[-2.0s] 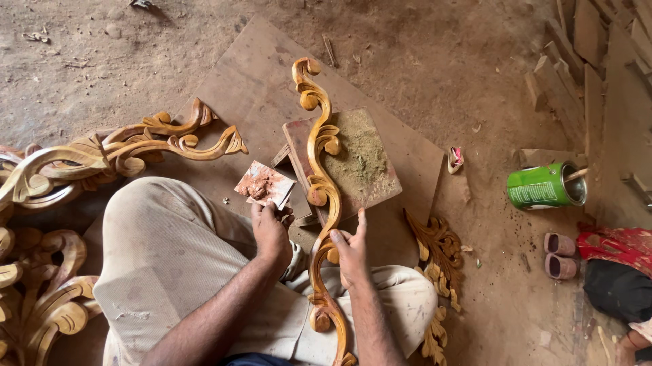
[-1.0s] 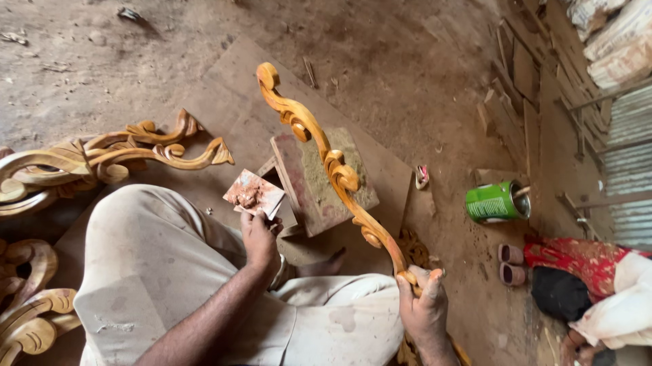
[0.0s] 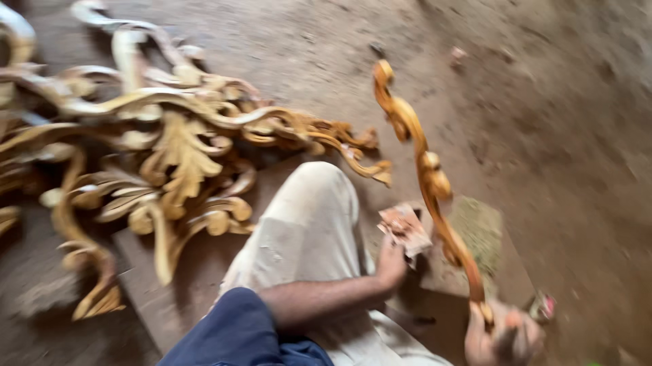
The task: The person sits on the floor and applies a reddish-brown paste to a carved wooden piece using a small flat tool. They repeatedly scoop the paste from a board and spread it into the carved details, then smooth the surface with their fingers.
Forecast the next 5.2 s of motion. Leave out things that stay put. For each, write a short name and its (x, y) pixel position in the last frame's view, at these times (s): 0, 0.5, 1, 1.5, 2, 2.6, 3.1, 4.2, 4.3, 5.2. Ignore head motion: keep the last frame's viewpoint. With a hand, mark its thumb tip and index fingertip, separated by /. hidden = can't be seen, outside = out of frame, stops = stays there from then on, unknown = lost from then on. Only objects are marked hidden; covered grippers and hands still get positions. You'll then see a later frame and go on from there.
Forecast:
long carved wooden scroll: (433, 198) (382, 151) (340, 112) (306, 81) stops
carved wooden leaf ornament: outside outside outside outside outside (390, 333) (433, 289) (401, 272) (400, 272) (388, 277)
small card with reddish-brown paste: (404, 228) (348, 210) (393, 240) (396, 257) (394, 230) (376, 193) (360, 159) (368, 160) (368, 159) (362, 158)
left hand: (400, 245)/(404, 234) (377, 264)/(382, 258) (384, 254)/(391, 253) (384, 263)/(385, 257) (384, 245)/(390, 239) (372, 203)/(376, 206) (348, 175)/(355, 172) (356, 178)/(364, 171) (354, 178)/(363, 171) (350, 178)/(359, 171)
right hand: (477, 302)/(522, 323) (391, 234)/(402, 215) outside outside outside (381, 301)/(432, 278) (433, 331)/(452, 317) (413, 311)/(416, 292) (411, 310)/(414, 291) (428, 328)/(430, 309)

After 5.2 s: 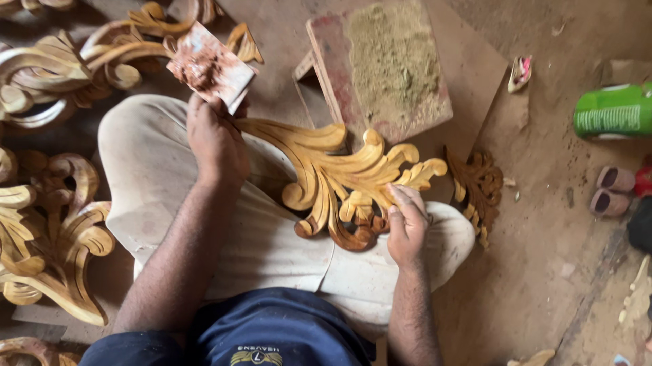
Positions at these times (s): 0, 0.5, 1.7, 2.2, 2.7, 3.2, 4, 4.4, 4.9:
carved wooden leaf ornament: (336, 175) (340, 177) (340, 177) (340, 177) (340, 177) (341, 173) (351, 178) (383, 182) (400, 203)
small card with reddish-brown paste: (210, 67) (239, 101) (342, 278) (329, 258) (219, 60) (231, 68) (261, 85) (274, 100) (268, 100)
left hand: (216, 102)/(218, 87) (228, 134)/(240, 126) (319, 257)/(336, 267) (302, 235)/(319, 242) (200, 82)/(216, 81) (218, 94)/(233, 79) (242, 109)/(261, 96) (252, 118)/(271, 110) (250, 123)/(270, 109)
right hand: (391, 206)/(386, 188) (408, 242)/(416, 223) (359, 306)/(377, 260) (408, 277)/(419, 272) (426, 252)/(437, 246) (349, 251)/(387, 227) (392, 251)/(438, 237) (430, 245)/(476, 231) (453, 266)/(504, 243)

